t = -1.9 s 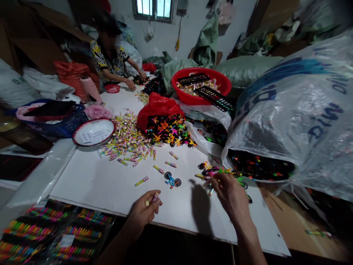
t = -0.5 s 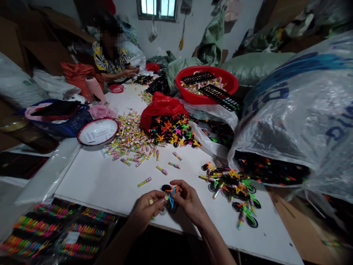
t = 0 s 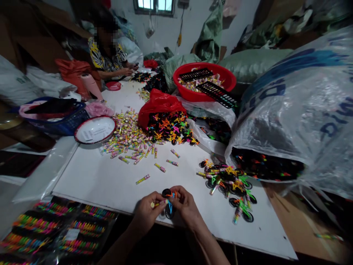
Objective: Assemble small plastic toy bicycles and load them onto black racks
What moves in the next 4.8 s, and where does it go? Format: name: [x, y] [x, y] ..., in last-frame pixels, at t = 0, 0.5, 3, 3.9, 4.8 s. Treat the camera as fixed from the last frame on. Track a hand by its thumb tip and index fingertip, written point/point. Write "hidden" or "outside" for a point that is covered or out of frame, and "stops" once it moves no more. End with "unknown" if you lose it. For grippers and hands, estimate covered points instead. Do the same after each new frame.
blue toy bicycle: [169, 204] [224, 174] hidden hidden hidden
orange toy bicycle: hidden hidden [160, 168] [155, 195] [164, 199]
bunch of small candy tubes: [157, 204] hidden hidden [141, 188] [148, 198]
right hand: [168, 196]/[170, 193] [219, 175]/[218, 169] [171, 177]/[173, 176] [156, 193]/[156, 201] [164, 194]/[166, 199]

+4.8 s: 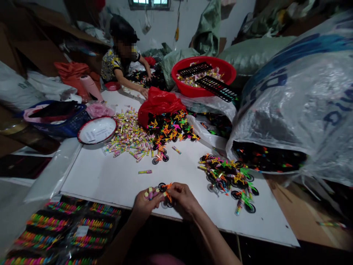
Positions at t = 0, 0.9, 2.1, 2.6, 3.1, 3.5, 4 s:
green toy bicycle: hidden hidden [173, 146] [165, 181] [173, 188] [169, 191] [169, 188]
bunch of small candy tubes: [152, 194] [163, 183] [164, 184] [153, 183] [153, 186] [153, 194] hidden
left hand: [165, 194]/[161, 199] [169, 183]/[168, 179] [167, 181]/[169, 178] [165, 181]/[164, 182] [162, 183]/[164, 183] [165, 193]/[166, 194] unknown
right hand: [166, 189]/[169, 195] [187, 139]/[186, 133] [174, 147]/[175, 148] [175, 184]/[168, 177] [179, 188]/[176, 191] [169, 185]/[170, 192] [167, 187]/[170, 192]

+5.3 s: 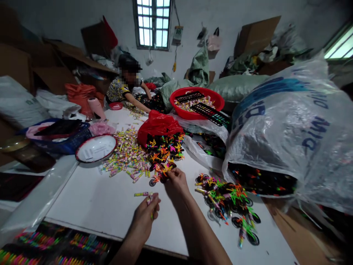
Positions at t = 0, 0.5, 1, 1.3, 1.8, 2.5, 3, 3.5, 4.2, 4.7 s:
yellow toy bicycle: [168, 171] [159, 183] [149, 198] [149, 200] [156, 213] [164, 212] [168, 222] [181, 210] hidden hidden
bunch of small candy tubes: [151, 199] [143, 202] [135, 204] [143, 190] [151, 201] [152, 215] [150, 222] [155, 219] [144, 195] [148, 187]
right hand: [166, 171]/[168, 174] [175, 193]/[174, 194] [156, 203]/[151, 192] [160, 210]/[155, 198] [161, 212]/[157, 210] [168, 209]/[169, 216] [167, 216]/[169, 223] [186, 207]/[186, 215] [172, 168]/[171, 167] [163, 195]/[163, 198]

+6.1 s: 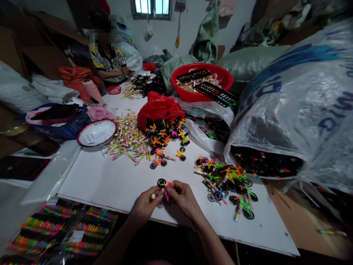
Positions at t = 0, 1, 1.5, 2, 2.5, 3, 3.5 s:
pink toy bicycle: [166, 191] [244, 173] [268, 207] stops
yellow and orange toy bicycle: [181, 154] [181, 154] [180, 171] [180, 189] [169, 194] [169, 201] [236, 177]
bunch of small candy tubes: [154, 196] [143, 195] [161, 183] [159, 190] [164, 198] [165, 204] hidden
left hand: [163, 194]/[165, 190] [158, 194]/[157, 194] [162, 183]/[164, 182] [161, 189]/[162, 190] [166, 198]/[166, 197] [167, 203]/[168, 203] [150, 185]/[148, 180]
right hand: [168, 186]/[170, 193] [231, 168]/[229, 164] [183, 173]/[181, 172] [184, 188]/[183, 187] [169, 190]/[172, 195] [170, 198]/[174, 203] [222, 172]/[223, 168]

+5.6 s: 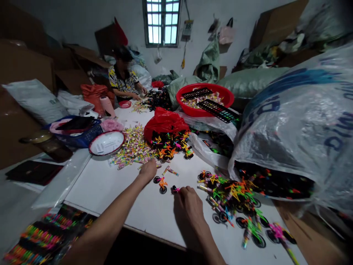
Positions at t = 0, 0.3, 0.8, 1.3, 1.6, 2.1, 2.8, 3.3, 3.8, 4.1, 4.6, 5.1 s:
orange and pink toy bicycle: [176, 190] [178, 192] [166, 202] [169, 210] [170, 201] hidden hidden hidden hidden hidden hidden hidden
orange and pink toy bicycle: [161, 184] [161, 184] [161, 184] [161, 184] [161, 184] [159, 181] [162, 204] [164, 208] [229, 185] hidden hidden hidden
green toy bicycle with orange handlebar: hidden hidden hidden hidden hidden hidden hidden hidden hidden [188, 149] [168, 165] [163, 175]
bunch of small candy tubes: hidden [151, 193] [154, 205] [159, 215] [163, 210] [144, 198] [147, 208] [149, 214] [149, 202] [160, 204] [148, 169] [142, 169]
right hand: [181, 193]/[179, 196] [178, 193]/[177, 201] [167, 198]/[168, 206] [169, 205]/[171, 212] [168, 201]/[169, 210] [170, 181]/[172, 182] [162, 199]/[164, 207] [165, 202]/[166, 210] [220, 187]/[220, 188] [189, 153]/[190, 147] [172, 168]/[170, 166] [167, 182]/[163, 167]

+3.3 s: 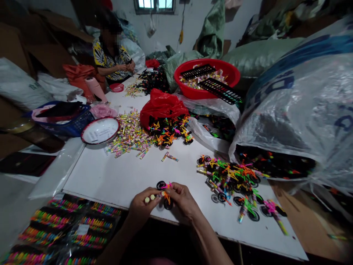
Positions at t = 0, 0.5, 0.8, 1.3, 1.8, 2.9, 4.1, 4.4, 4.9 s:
orange and pink toy bicycle: [165, 194] [234, 171] hidden hidden hidden hidden hidden hidden hidden
green toy bicycle with orange handlebar: hidden hidden [189, 134] [168, 152] [163, 162] [172, 166] stops
bunch of small candy tubes: [150, 199] [149, 188] [161, 189] [147, 156] [141, 157] [156, 198] [150, 199] [153, 200] [155, 194]
left hand: [161, 197]/[164, 194] [159, 186]/[161, 183] [167, 188]/[168, 189] [154, 152]/[153, 154] [150, 157]/[148, 160] [160, 199]/[160, 196] [163, 200]/[162, 203] [164, 195]/[164, 199] [162, 195]/[162, 188]
right hand: [166, 189]/[167, 195] [223, 172]/[222, 173] [189, 138]/[190, 132] [172, 155]/[170, 152] [167, 168]/[163, 154] [170, 198]/[164, 195] [165, 195]/[168, 200] [170, 190]/[171, 198] [179, 167]/[174, 163]

